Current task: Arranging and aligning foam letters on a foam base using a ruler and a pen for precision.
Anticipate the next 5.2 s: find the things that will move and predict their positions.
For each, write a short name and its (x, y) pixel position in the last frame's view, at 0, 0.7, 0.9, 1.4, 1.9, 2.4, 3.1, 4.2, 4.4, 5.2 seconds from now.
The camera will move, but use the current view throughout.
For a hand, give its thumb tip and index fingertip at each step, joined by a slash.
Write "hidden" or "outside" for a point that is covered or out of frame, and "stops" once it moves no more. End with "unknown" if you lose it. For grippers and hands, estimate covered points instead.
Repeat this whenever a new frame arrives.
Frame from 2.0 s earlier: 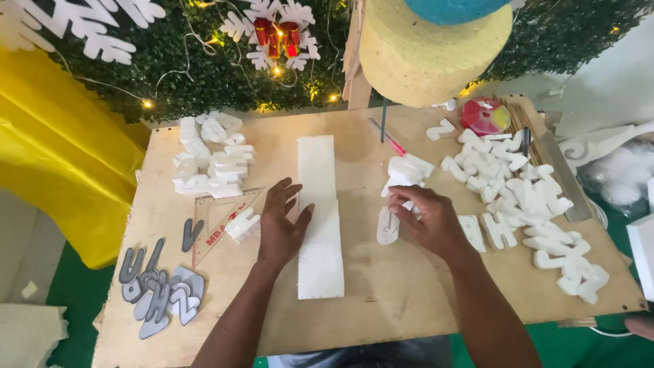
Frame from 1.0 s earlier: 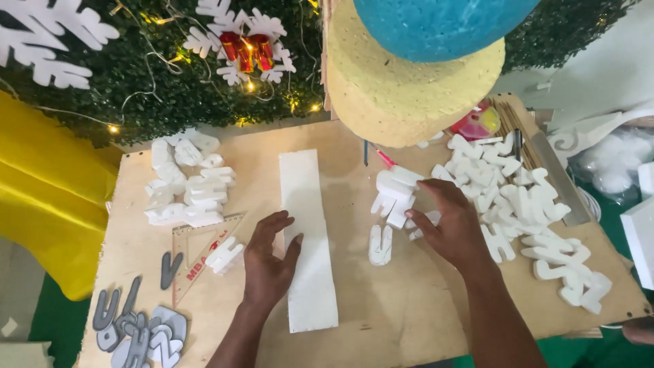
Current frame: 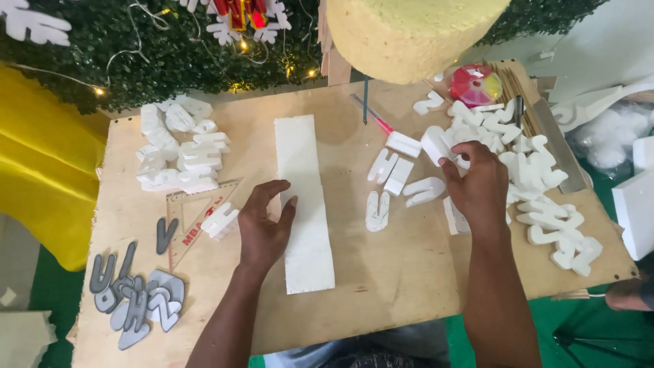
thick white foam letter U: (377, 211) (377, 211) (377, 211) (377, 211) (377, 211) (377, 212) (361, 226) (368, 246) stops
left hand: (292, 202)/(287, 183) (291, 203)/(287, 186) (294, 204)/(288, 184) (330, 230)/(289, 183) (325, 241)/(294, 193) (321, 226)/(310, 196) (338, 250)/(344, 221) (371, 277)/(354, 250) (372, 277)/(350, 244) (201, 243)/(194, 228)
right hand: (445, 160)/(456, 151) (446, 161)/(460, 158) (444, 158)/(455, 158) (395, 187)/(396, 179) (402, 186)/(396, 178) (375, 229)/(382, 205) (371, 246)/(367, 226) (381, 112)/(382, 108) (383, 114)/(386, 105) (550, 107)/(544, 108)

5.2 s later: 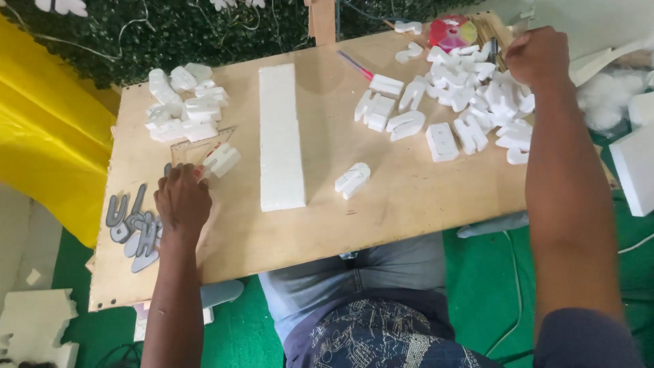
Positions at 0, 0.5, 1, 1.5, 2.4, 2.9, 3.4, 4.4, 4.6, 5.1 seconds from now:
clear triangular ruler with red lettering: (196, 158) (192, 162) (191, 161) (186, 164) (190, 167) (199, 175) (203, 172) (196, 185) (207, 198) (228, 222)
pen with black grip: (487, 53) (488, 54) (519, 32) (433, 114) (406, 148) (407, 153) (426, 157) (431, 157) (426, 158) (410, 167)
gray letter V template: (169, 171) (167, 174) (165, 178) (163, 182) (166, 184) hidden hidden (185, 201) (196, 219) (211, 243)
white foam letter H: (222, 159) (220, 163) (221, 163) (219, 162) (219, 162) (226, 165) (232, 162) (229, 162) (233, 162) (251, 166)
white foam letter with narrow notches: (201, 131) (201, 131) (201, 131) (201, 131) (201, 131) (196, 135) (200, 134) (202, 140) (206, 149) (205, 154)
left hand: (199, 185)/(192, 173) (197, 184)/(188, 181) (199, 186)/(194, 179) (196, 179)/(196, 181) (204, 182)/(201, 184) (189, 177)/(185, 180) (193, 171)/(181, 167) (253, 221)/(228, 211) (272, 269)/(231, 214) (264, 280)/(253, 256)
right hand: (514, 47)/(510, 51) (481, 73)/(500, 73) (539, 4)/(535, 5) (435, 123)/(422, 121) (411, 151)/(406, 139) (411, 156)/(409, 153) (412, 159)/(434, 146) (429, 161)/(429, 148) (426, 163)/(425, 150) (408, 173)/(404, 160)

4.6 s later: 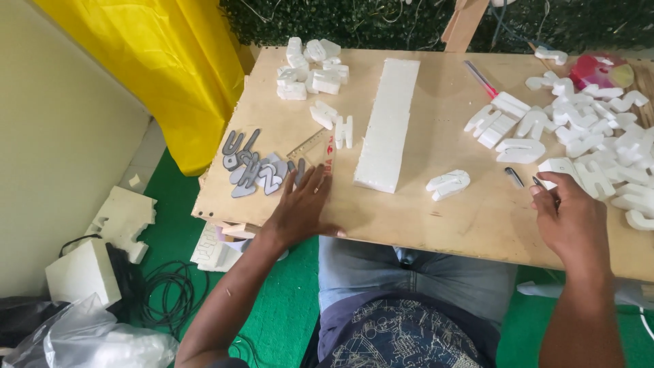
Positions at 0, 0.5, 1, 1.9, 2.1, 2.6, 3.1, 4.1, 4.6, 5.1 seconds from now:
clear triangular ruler with red lettering: (316, 154) (327, 180) (376, 177) (470, 173) (468, 173) (464, 171) (463, 171) (471, 169) (500, 168) (494, 176)
pen with black grip: (540, 185) (519, 187) (503, 188) (518, 194) (513, 193) (507, 183) (503, 169) (511, 181) (539, 202) (535, 206)
gray letter V template: (296, 170) (303, 194) (300, 199) stops
white foam letter H: (343, 132) (360, 139) stops
left hand: (347, 236)/(328, 175) (337, 243)/(338, 217) (290, 181)/(289, 179) (482, 238)/(480, 219) (516, 267)/(522, 257) (534, 247)/(540, 238) (398, 179)/(404, 175) (524, 177)/(528, 172) (446, 204)/(444, 168) (436, 187)/(446, 169)
right hand: (537, 190)/(540, 177) (515, 192)/(513, 180) (500, 194)/(496, 182) (494, 177)/(483, 171) (492, 177)/(481, 172) (486, 170)/(477, 161) (483, 169)/(473, 164) (491, 175)/(481, 167) (523, 180)/(517, 169) (516, 185)/(509, 175)

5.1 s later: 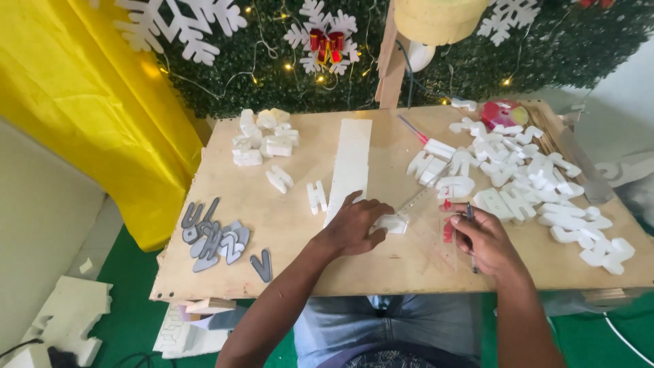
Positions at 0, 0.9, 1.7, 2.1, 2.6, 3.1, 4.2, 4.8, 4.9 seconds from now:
thick white foam letter U: (391, 222) (386, 210) (390, 212) (393, 216) (394, 222) (394, 222) (390, 221) stops
clear triangular ruler with red lettering: (433, 213) (440, 219) (439, 222) (444, 225) (431, 235) (393, 230) (374, 228) stops
pen with black grip: (472, 235) (480, 240) (479, 241) (484, 246) (469, 242) (433, 236) (409, 235) (439, 242) (441, 240)
left hand: (384, 231)/(391, 213) (379, 206)/(383, 196) (392, 235)/(397, 190) (394, 245)/(388, 201) (387, 264)/(387, 184) (378, 226)/(380, 180) (369, 201)/(375, 181) (367, 203)/(371, 184) (366, 202)/(370, 184)
right hand: (452, 219)/(445, 210) (464, 224)/(453, 215) (464, 224)/(454, 215) (469, 231)/(461, 218) (452, 241)/(441, 228) (415, 236)/(407, 225) (398, 240)/(399, 224) (436, 226)/(432, 218) (439, 224)/(432, 219)

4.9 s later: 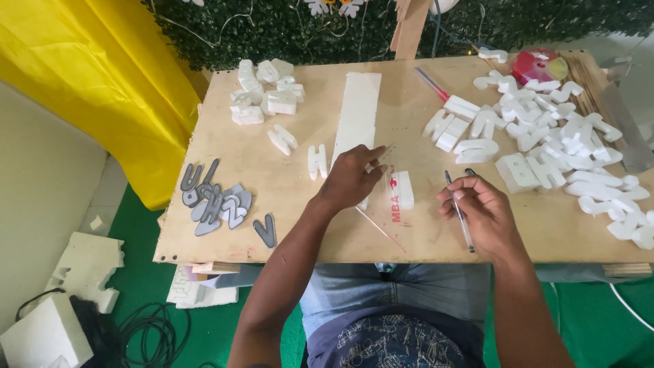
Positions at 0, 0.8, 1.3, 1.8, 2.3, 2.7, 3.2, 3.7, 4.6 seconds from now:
pen with black grip: (459, 211) (440, 184) (428, 192) (427, 192) (425, 193) stops
left hand: (379, 169)/(384, 148) (377, 168)/(383, 147) (384, 168)/(384, 148) (382, 171)/(385, 149) (391, 157)/(393, 133) (391, 161)/(389, 138) (390, 164)/(387, 143) stops
right hand: (458, 194)/(451, 188) (412, 211)/(418, 166) (406, 215)/(415, 175) (407, 213)/(414, 172) stops

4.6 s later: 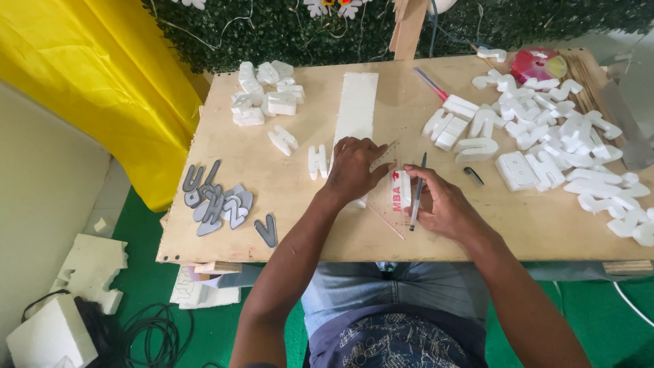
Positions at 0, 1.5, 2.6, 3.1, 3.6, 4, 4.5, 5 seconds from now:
clear triangular ruler with red lettering: (385, 190) (386, 191) (387, 192) (387, 193) (384, 195) (385, 190) (371, 178) (371, 179)
pen with black grip: (418, 191) (433, 190) (427, 207) (426, 229) (453, 189) (428, 187) (425, 187) (418, 193)
left hand: (387, 166)/(385, 148) (388, 166)/(385, 149) (389, 167)/(385, 150) (387, 167)/(384, 150) (386, 164)/(385, 147) (389, 162)/(392, 142) (369, 149)/(371, 129) (369, 150)/(372, 129)
right hand: (406, 213)/(408, 172) (418, 186)/(412, 179) (414, 202)/(409, 192) (413, 224)/(409, 211) (442, 186)/(433, 174) (402, 213)/(412, 173) (400, 218)/(411, 171) (396, 220)/(400, 181)

